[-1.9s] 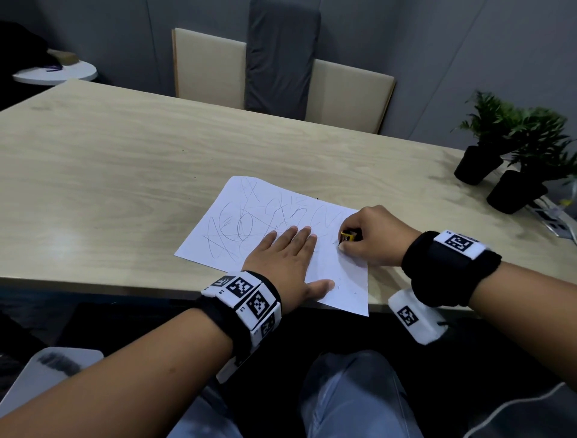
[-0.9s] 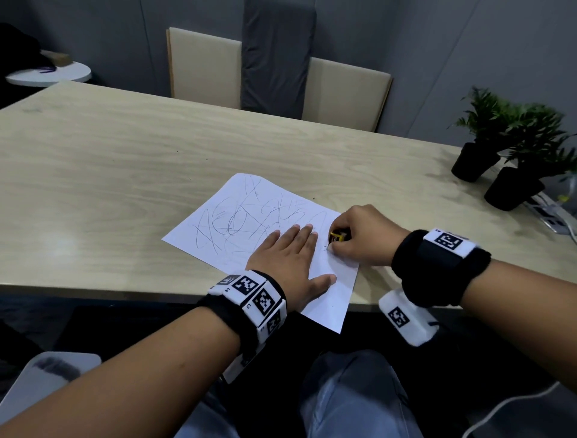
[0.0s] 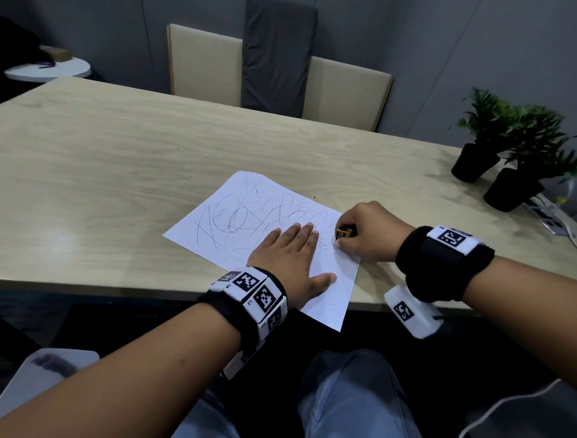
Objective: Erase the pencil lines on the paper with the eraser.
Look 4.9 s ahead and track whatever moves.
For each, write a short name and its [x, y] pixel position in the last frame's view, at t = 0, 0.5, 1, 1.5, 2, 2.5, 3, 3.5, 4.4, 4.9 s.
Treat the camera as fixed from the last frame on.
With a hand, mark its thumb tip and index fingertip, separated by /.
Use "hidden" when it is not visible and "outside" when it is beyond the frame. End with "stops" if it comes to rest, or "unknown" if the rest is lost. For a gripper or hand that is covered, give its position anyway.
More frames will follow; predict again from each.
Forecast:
eraser in black and yellow sleeve: [344, 232] [345, 238] [347, 233] [329, 235] [333, 229] [322, 234] [328, 224] [321, 231] [343, 226] [335, 243]
left hand: [331, 269]/[316, 224] [331, 270]/[317, 225] [331, 271]/[318, 226] [331, 270]/[316, 225] [331, 269]/[309, 223] [330, 270]/[307, 224] stops
right hand: [342, 239]/[347, 242] [347, 245]/[351, 249] [343, 240]/[348, 243] [327, 242]/[333, 245] [328, 237]/[333, 238] [321, 240]/[329, 241] [326, 229]/[337, 230] [323, 234]/[331, 236] [339, 234]/[344, 236] [334, 249]/[338, 252]

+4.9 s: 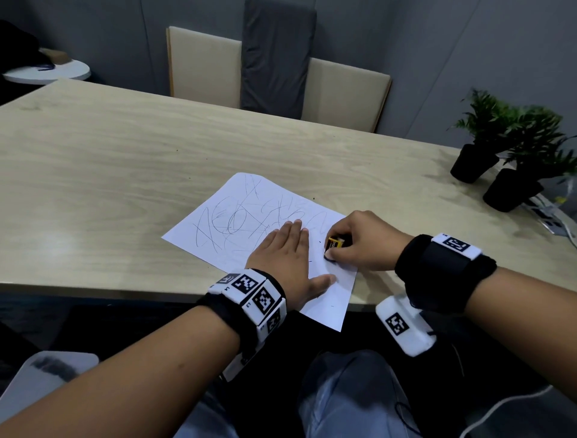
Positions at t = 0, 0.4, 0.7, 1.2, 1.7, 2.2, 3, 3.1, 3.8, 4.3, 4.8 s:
eraser in black and yellow sleeve: [334, 244] [336, 244] [333, 242] [343, 233] [362, 228] [356, 239] [350, 241] [349, 241] [339, 242] [342, 253] [348, 252]
left hand: [331, 272]/[303, 224] [330, 271]/[304, 223] [330, 270]/[303, 223] [330, 271]/[304, 223] [330, 272]/[305, 223] [334, 272]/[320, 228] [326, 266]/[314, 229] stops
right hand: [333, 250]/[337, 252] [336, 249]/[341, 252] [332, 251]/[336, 253] [341, 239]/[341, 240] [357, 235]/[357, 236] [353, 247]/[365, 252] [346, 248]/[349, 252] [343, 249]/[346, 253] [333, 255]/[334, 258] [337, 260]/[331, 259] [347, 256]/[337, 257]

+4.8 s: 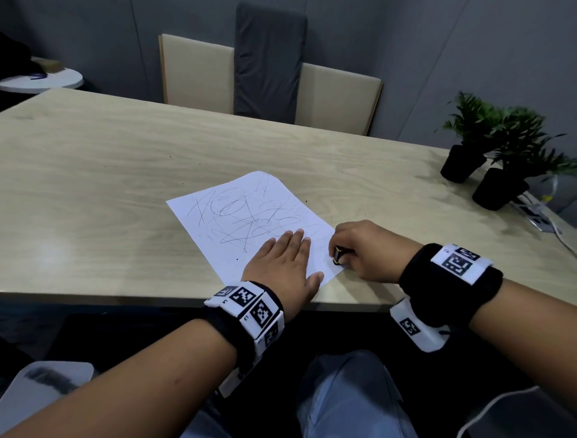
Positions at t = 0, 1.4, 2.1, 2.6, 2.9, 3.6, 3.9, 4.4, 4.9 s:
eraser in black and yellow sleeve: [340, 254] [344, 254] [340, 250] [340, 248] [339, 243] [327, 238] [322, 240] [341, 231] [340, 239]
right hand: [339, 258]/[330, 259] [349, 255]/[336, 260] [345, 259]/[335, 261] [337, 253]/[328, 255] [336, 251]/[333, 253] [325, 242]/[333, 243] [317, 247]/[327, 247] [337, 237]/[343, 240] [338, 245]/[342, 249]

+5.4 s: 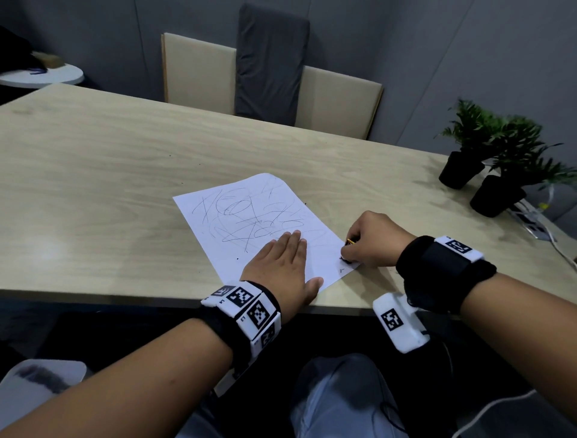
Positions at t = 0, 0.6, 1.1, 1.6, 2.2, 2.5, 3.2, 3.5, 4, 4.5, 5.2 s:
eraser in black and yellow sleeve: [349, 247] [342, 255] [342, 235] [339, 231] [342, 231] [333, 227] [337, 222] [348, 220] [329, 227] [333, 225] [337, 231]
right hand: [346, 250]/[355, 254] [343, 259]/[348, 262] [340, 241]/[341, 246] [334, 241]/[337, 245] [337, 240]/[334, 242] [329, 233]/[330, 236] [333, 231]/[340, 236] [344, 226]/[348, 230] [327, 234]/[334, 239] [329, 231]/[335, 236] [331, 237]/[335, 242]

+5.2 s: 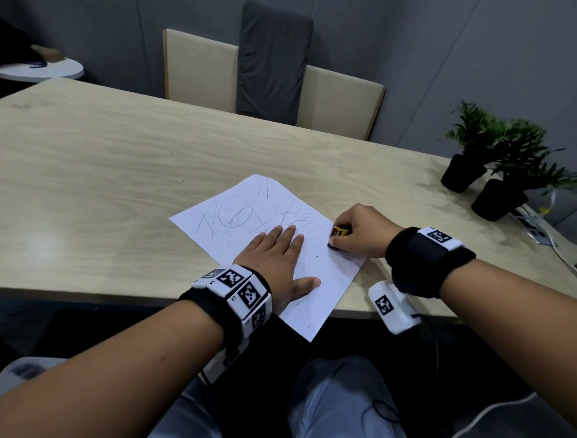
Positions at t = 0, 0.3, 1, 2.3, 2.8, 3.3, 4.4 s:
eraser in black and yellow sleeve: [340, 233] [326, 244] [329, 224] [336, 211] [327, 216] [329, 213] [324, 216]
right hand: [333, 239]/[337, 244] [322, 249]/[328, 253] [327, 229]/[330, 232] [331, 217]/[335, 221] [327, 220]/[331, 226] [327, 217]/[331, 222] [321, 220]/[326, 224]

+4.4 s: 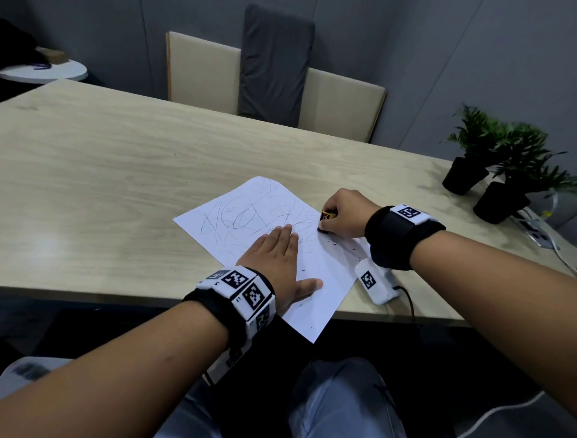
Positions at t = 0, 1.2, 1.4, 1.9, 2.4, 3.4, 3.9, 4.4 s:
eraser in black and yellow sleeve: [326, 218] [315, 225] [326, 221] [319, 233] [336, 232] [343, 255] [360, 244] [342, 247]
right hand: [324, 222]/[329, 226] [315, 233]/[323, 236] [323, 227]/[327, 232] [318, 239]/[324, 241] [335, 237]/[339, 240] [342, 258]/[349, 262] [353, 251]/[356, 254] [332, 257]/[333, 261]

